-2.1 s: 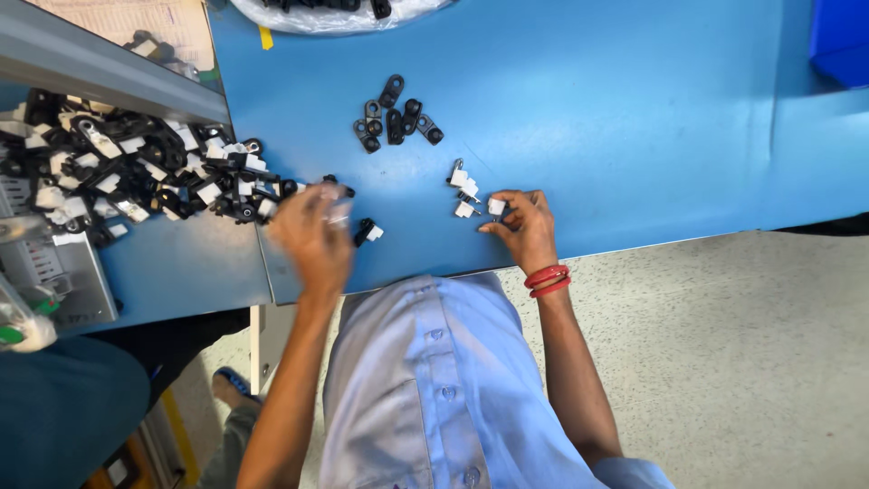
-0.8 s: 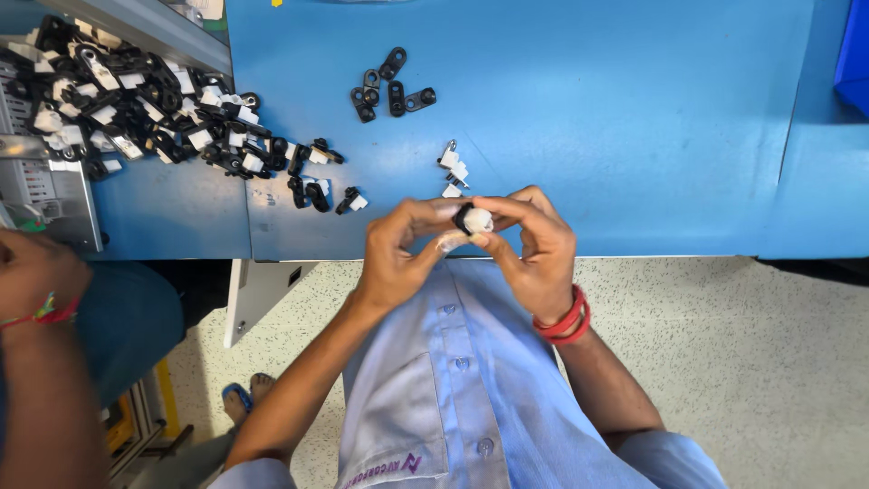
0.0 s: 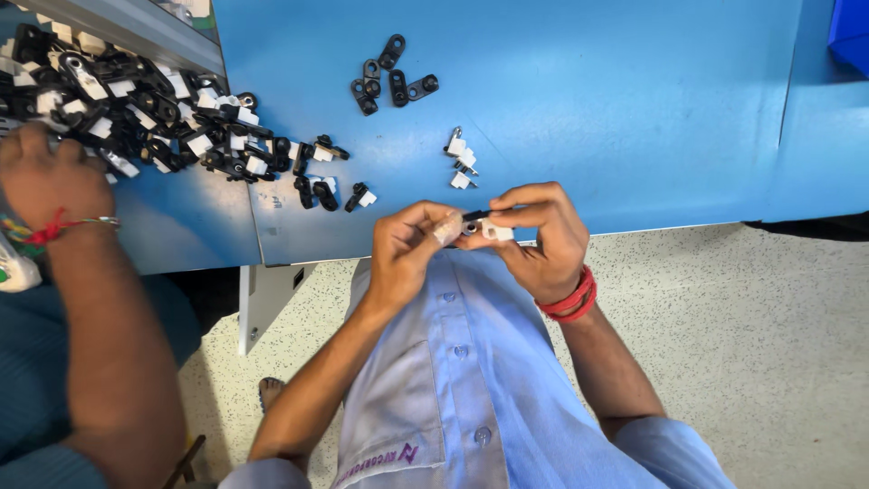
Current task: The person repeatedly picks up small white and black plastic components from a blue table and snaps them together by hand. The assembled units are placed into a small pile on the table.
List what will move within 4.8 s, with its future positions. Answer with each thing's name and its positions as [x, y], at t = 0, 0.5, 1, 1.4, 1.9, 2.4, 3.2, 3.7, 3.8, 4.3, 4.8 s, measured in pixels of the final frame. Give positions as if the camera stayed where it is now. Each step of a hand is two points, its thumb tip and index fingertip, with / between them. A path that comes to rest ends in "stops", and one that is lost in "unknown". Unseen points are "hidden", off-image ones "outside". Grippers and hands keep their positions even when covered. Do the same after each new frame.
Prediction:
white plastic block with metal tab: [497, 231] [473, 260] [486, 249] [499, 234] [442, 182] [417, 170] [274, 93] stops
white plastic block with metal tab: [460, 181] [460, 181] [460, 181] [460, 181] [462, 188] [462, 192] [533, 170] [507, 182] [497, 206] [489, 210] [533, 212]
black oval plastic link: [475, 217] [463, 251] [476, 224] [493, 212] [453, 184] [422, 162] [279, 105] stops
black oval plastic link: [422, 87] [422, 87] [422, 87] [422, 87] [422, 87] [422, 87] [475, 65] [508, 204] [488, 231] [496, 226] [517, 210]
left hand: [451, 222]/[462, 220] [453, 229]/[456, 223] [452, 224]/[466, 207] [470, 227]/[480, 195] [353, 192]/[360, 179] [425, 179]/[417, 143] [445, 78]/[449, 61] [462, 198]/[461, 174] [456, 206]/[462, 196] [453, 228]/[453, 205] [474, 219]/[488, 214]
right hand: [480, 231]/[509, 215] [459, 286]/[473, 239] [468, 280]/[497, 231] [471, 265]/[511, 218] [470, 207]/[481, 148] [464, 207]/[464, 174] [524, 169]/[523, 154] [496, 183]/[502, 160] [495, 196]/[497, 178] [491, 207]/[486, 189] [517, 231]/[525, 194]

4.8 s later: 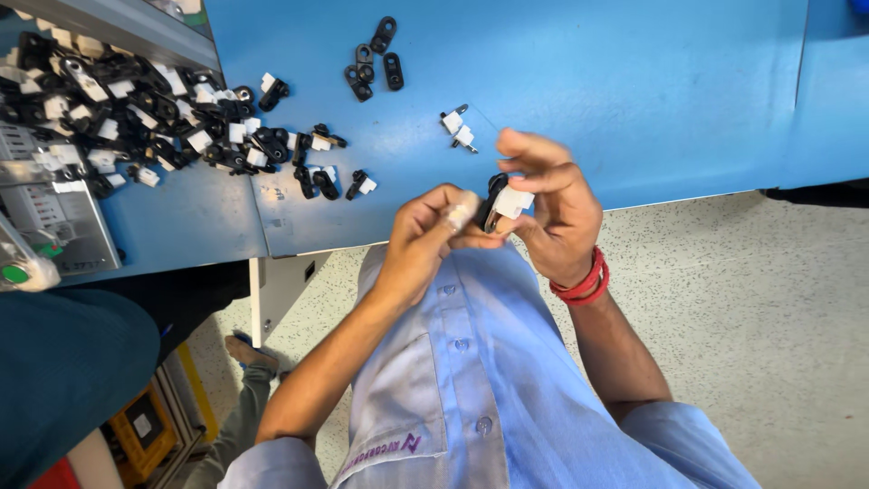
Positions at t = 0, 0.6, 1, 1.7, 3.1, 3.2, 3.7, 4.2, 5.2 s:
white plastic block with metal tab: [512, 202] [470, 211] [471, 210] [437, 255] hidden hidden hidden hidden hidden
white plastic block with metal tab: [464, 136] [464, 136] [464, 136] [464, 136] [486, 135] [486, 133] [467, 164] [451, 238] [476, 215]
black oval plastic link: [493, 201] [461, 192] [463, 192] [453, 225] [297, 137] [297, 137] hidden hidden hidden
black oval plastic link: [358, 83] [358, 83] [358, 83] [358, 83] [358, 83] [358, 83] [416, 153] [385, 265] [390, 219]
left hand: [469, 210]/[484, 205] [456, 209]/[457, 202] [449, 202]/[457, 192] [443, 199]/[452, 205] [357, 176]/[334, 142] [368, 165]/[352, 130] [424, 158]/[417, 136] [421, 227]/[449, 229] [441, 228]/[447, 211]
right hand: [511, 222]/[518, 183] [460, 219]/[481, 183] [477, 202]/[491, 189] [442, 269]/[469, 225] [489, 139]/[500, 116] [484, 139]/[500, 116] [465, 175]/[472, 151] [463, 228]/[453, 222] [466, 235]/[498, 204]

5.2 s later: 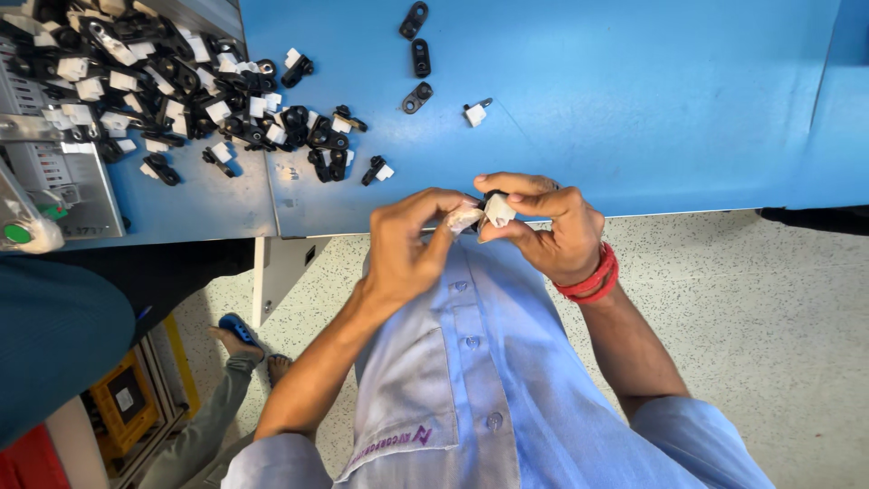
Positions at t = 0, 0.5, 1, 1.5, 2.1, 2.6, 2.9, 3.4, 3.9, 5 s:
white plastic block with metal tab: [498, 211] [480, 212] [488, 231] [491, 235] [502, 210] [250, 138] hidden hidden hidden hidden
white plastic block with metal tab: [475, 114] [475, 114] [475, 114] [475, 114] [475, 114] [475, 114] [427, 101] [450, 113] [413, 199] [464, 215]
black oval plastic link: [486, 208] [468, 198] [468, 214] [478, 209] [487, 189] hidden hidden hidden hidden hidden
black oval plastic link: [417, 98] [417, 98] [417, 98] [417, 98] [417, 98] [417, 98] [417, 98] [469, 155] [462, 239] [495, 197]
left hand: [456, 221]/[464, 204] [441, 200]/[453, 194] [455, 208]/[456, 206] [465, 214]/[468, 205] [465, 209]/[467, 166] [283, 163]/[259, 143] [335, 148]/[313, 125] [459, 161]/[455, 135] [456, 226]/[455, 216] [473, 212]/[480, 204]
right hand: [487, 230]/[523, 201] [473, 209]/[495, 192] [468, 255]/[483, 212] [479, 259]/[494, 215] [483, 231]/[503, 182] [470, 163]/[476, 121] [479, 131]/[481, 107] [493, 154]/[497, 133] [482, 215]/[472, 210] [483, 219]/[522, 187]

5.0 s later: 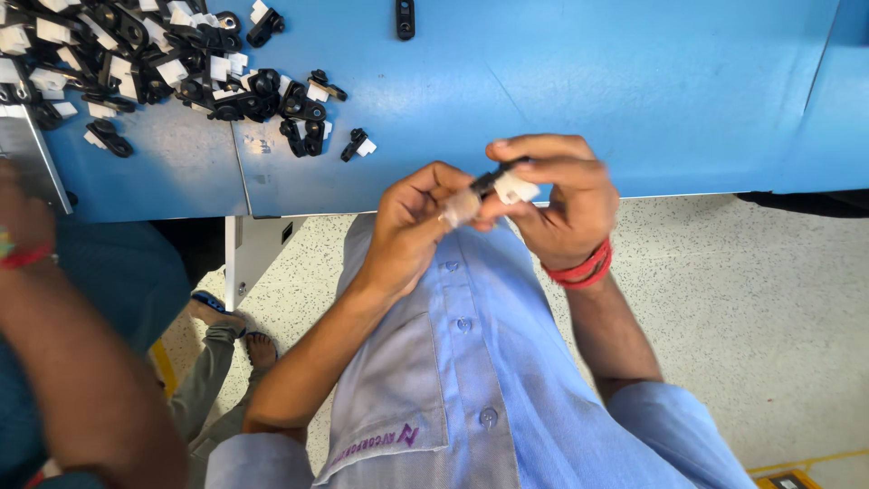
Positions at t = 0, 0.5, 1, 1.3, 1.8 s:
white plastic block with metal tab: [515, 189] [468, 204] [489, 221] [500, 211] [457, 156]
black oval plastic link: [497, 174] [446, 179] [479, 190] [493, 181] [428, 156]
left hand: [466, 192]/[474, 183] [437, 175]/[447, 167] [461, 182]/[469, 179] [470, 202]/[483, 158] [422, 180]/[417, 126]
right hand: [478, 200]/[522, 165] [450, 221]/[475, 181] [457, 251]/[496, 199] [469, 248]/[508, 188] [446, 176]/[449, 129]

